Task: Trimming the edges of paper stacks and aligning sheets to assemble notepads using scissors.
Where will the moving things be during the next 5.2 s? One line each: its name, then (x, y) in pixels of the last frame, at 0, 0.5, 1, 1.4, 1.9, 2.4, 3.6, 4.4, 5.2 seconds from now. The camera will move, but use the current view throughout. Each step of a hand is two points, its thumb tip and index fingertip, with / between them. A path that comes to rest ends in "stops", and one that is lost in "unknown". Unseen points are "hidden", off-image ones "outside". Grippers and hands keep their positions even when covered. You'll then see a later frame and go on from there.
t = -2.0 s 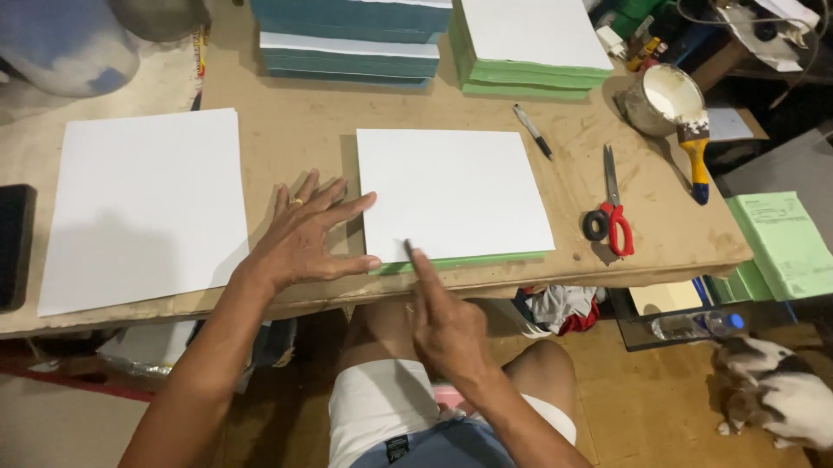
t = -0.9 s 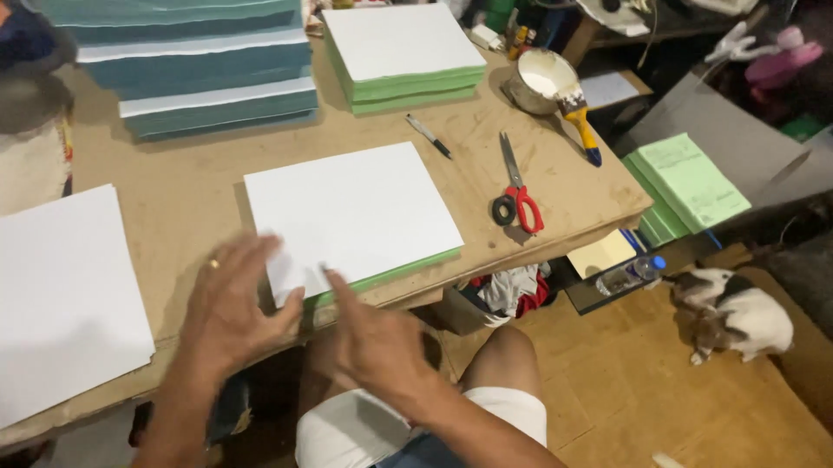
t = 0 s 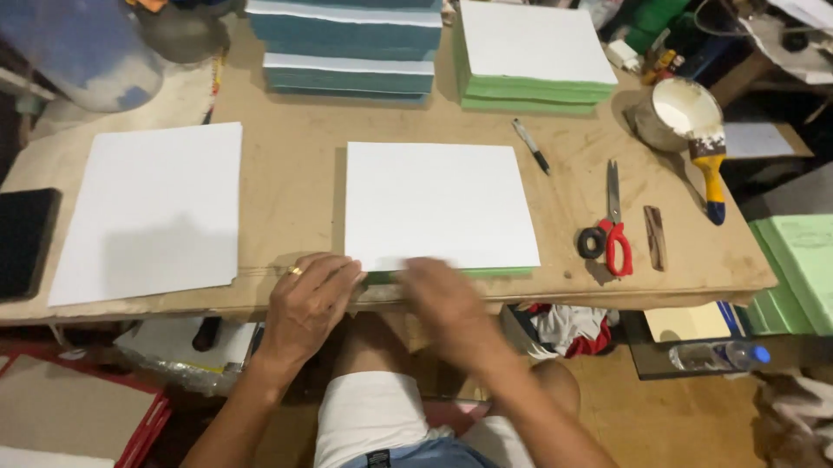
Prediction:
white notepad with green binding: (439, 208) (437, 209) (438, 214) (430, 217) (416, 258) (425, 256) (430, 250) (437, 282) (450, 283)
red and black handled scissors: (612, 224) (612, 224) (612, 224) (612, 224) (612, 224) (612, 224) (612, 224) (600, 357) (537, 430)
left hand: (357, 275)/(362, 269) (363, 275)/(359, 271) (445, 154)/(434, 142) (475, 146)/(455, 156) (479, 175)/(456, 187) (450, 340)/(478, 306) (380, 286)/(372, 265) (487, 352)/(482, 336) (516, 366)/(513, 367)
right hand: (421, 295)/(418, 266) (501, 274)/(492, 268) (606, 246)/(618, 237) (600, 254)/(617, 241) (604, 254)/(621, 239) (601, 252)/(621, 241) (530, 208)/(521, 191) (583, 387)/(583, 388) outside

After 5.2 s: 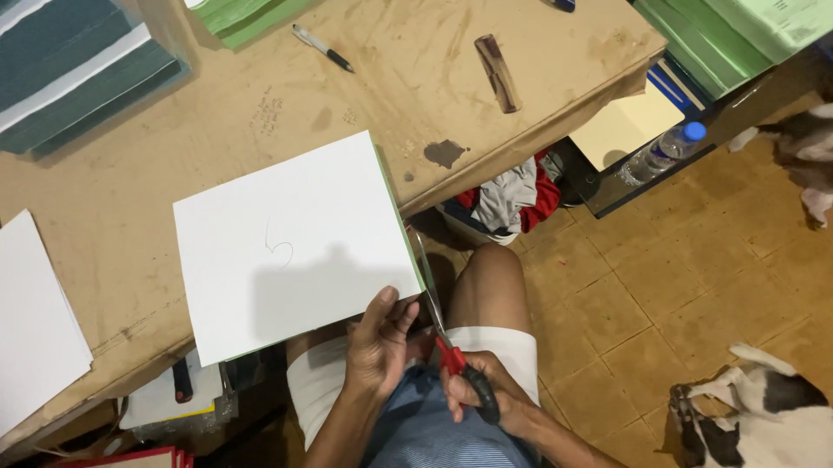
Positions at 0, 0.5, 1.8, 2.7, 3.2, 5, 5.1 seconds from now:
white notepad with green binding: (294, 247) (296, 247) (298, 246) (308, 287) (310, 304) (312, 323) (323, 294)
red and black handled scissors: (445, 341) (445, 341) (449, 343) (452, 340) (443, 330) (464, 217) (490, 200)
left hand: (391, 295)/(390, 297) (391, 297)/(394, 296) (335, 296)/(346, 294) (345, 336)/(347, 316) (346, 356)/(373, 348) (305, 394)/(299, 362) (298, 362)/(298, 311)
right hand: (450, 382)/(450, 396) (438, 382)/(452, 391) (444, 389)/(464, 401) (435, 376)/(455, 390) (431, 373)/(434, 372) (414, 248)/(429, 252) (430, 234)/(443, 240)

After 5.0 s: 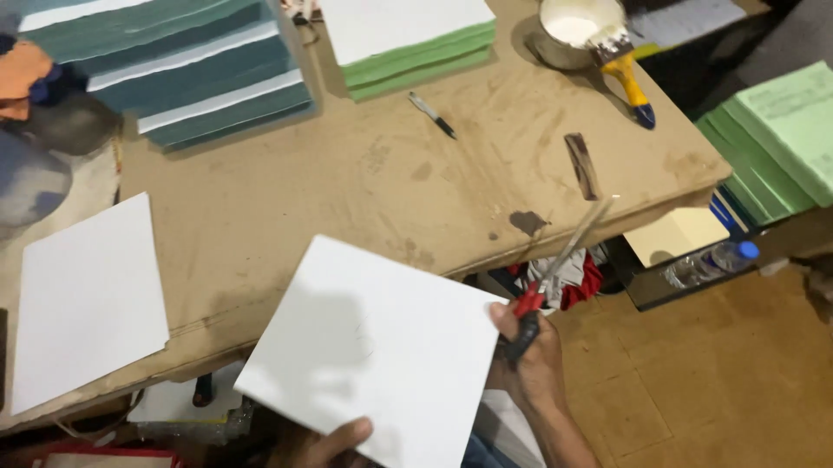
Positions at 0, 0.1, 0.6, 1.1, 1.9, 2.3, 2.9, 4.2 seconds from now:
white notepad with green binding: (372, 358) (390, 332) (372, 269) (335, 264) (394, 271) (388, 273) (391, 276) (392, 315)
red and black handled scissors: (539, 289) (565, 279) (508, 310) (512, 342) (510, 414) (507, 405) (504, 412) (496, 415)
left hand: (365, 427)/(356, 394) (377, 393)/(370, 343) (305, 298)/(315, 302) (344, 383)/(376, 359) (449, 350)/(452, 347) (443, 354)/(442, 357) (442, 354)/(445, 356) (416, 392)/(392, 369)
right hand: (495, 308)/(506, 315) (513, 298)/(522, 306) (459, 322)/(469, 319) (479, 379)/(481, 363) (526, 464)/outside (510, 449)/(511, 466) (489, 449)/outside (475, 450)/(501, 467)

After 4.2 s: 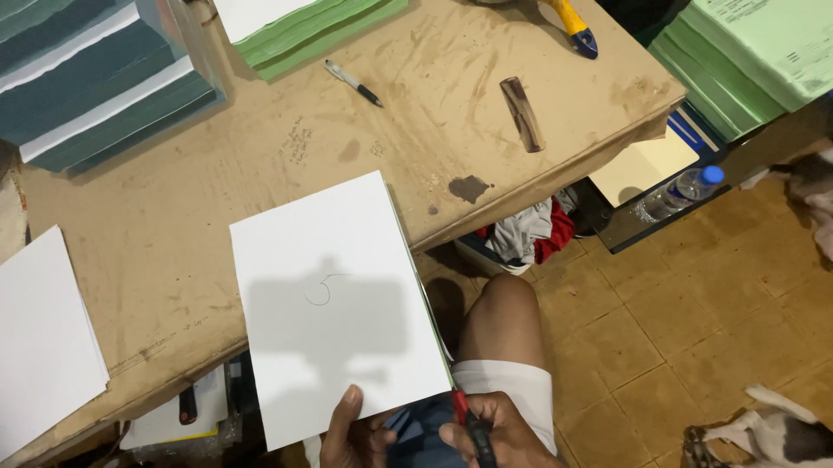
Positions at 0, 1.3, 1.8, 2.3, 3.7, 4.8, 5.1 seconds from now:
white notepad with green binding: (336, 307) (338, 320) (344, 330) (350, 340) hidden hidden hidden
red and black handled scissors: (456, 390) (456, 378) (455, 377) (464, 389) (438, 375) (466, 347) (484, 312)
left hand: (361, 386)/(341, 363) (360, 403)/(394, 401) unknown
right hand: (438, 428)/(464, 441) (436, 422)/(442, 423) (462, 428)/(460, 433) (462, 434)/(464, 440) (429, 417)/(428, 416) (445, 382)/(449, 390) (456, 342)/(455, 354)

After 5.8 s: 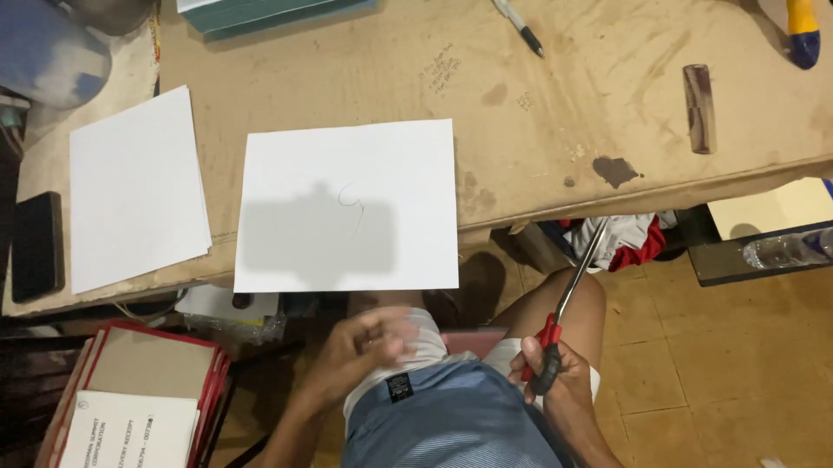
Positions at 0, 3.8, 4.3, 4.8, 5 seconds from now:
white notepad with green binding: (348, 208) hidden hidden (356, 258) (342, 215)
red and black handled scissors: (556, 320) (511, 343) (509, 336) (561, 313) (561, 315)
right hand: (525, 338)/(522, 356) (491, 368)/(508, 391) (484, 376)/(503, 381) (528, 325)/(530, 343) (527, 333)/(538, 363)

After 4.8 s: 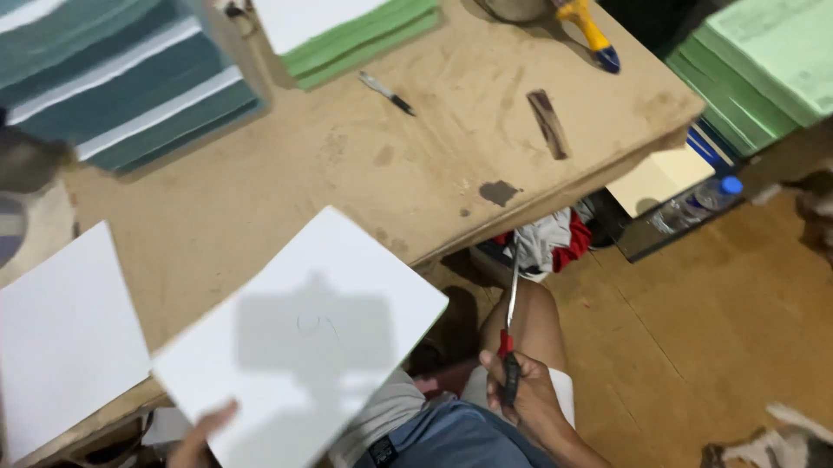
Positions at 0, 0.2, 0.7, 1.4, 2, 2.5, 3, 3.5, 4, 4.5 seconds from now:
white notepad with green binding: (299, 341) (276, 305) (279, 304) (330, 307) stops
red and black handled scissors: (506, 333) (505, 335) (497, 357) (477, 389) (476, 389) (468, 385) (467, 379) (472, 382) stops
left hand: (217, 388)/(240, 368) (169, 352)/(178, 337) (323, 380)/(336, 348) (412, 355)/(417, 358) (417, 351)/(419, 359) (411, 351)/(413, 352) (416, 351)/(418, 352) (416, 355)/(415, 355) (415, 356)/(419, 361) (418, 352)/(417, 349)
right hand: (481, 354)/(489, 371) (481, 362)/(499, 388) (472, 385)/(487, 403) (488, 430)/(485, 452) (471, 432)/(487, 445) (461, 426)/(483, 440) (456, 417)/(478, 431) (474, 422)/(486, 444) (452, 425)/(488, 432) (457, 422)/(488, 438)

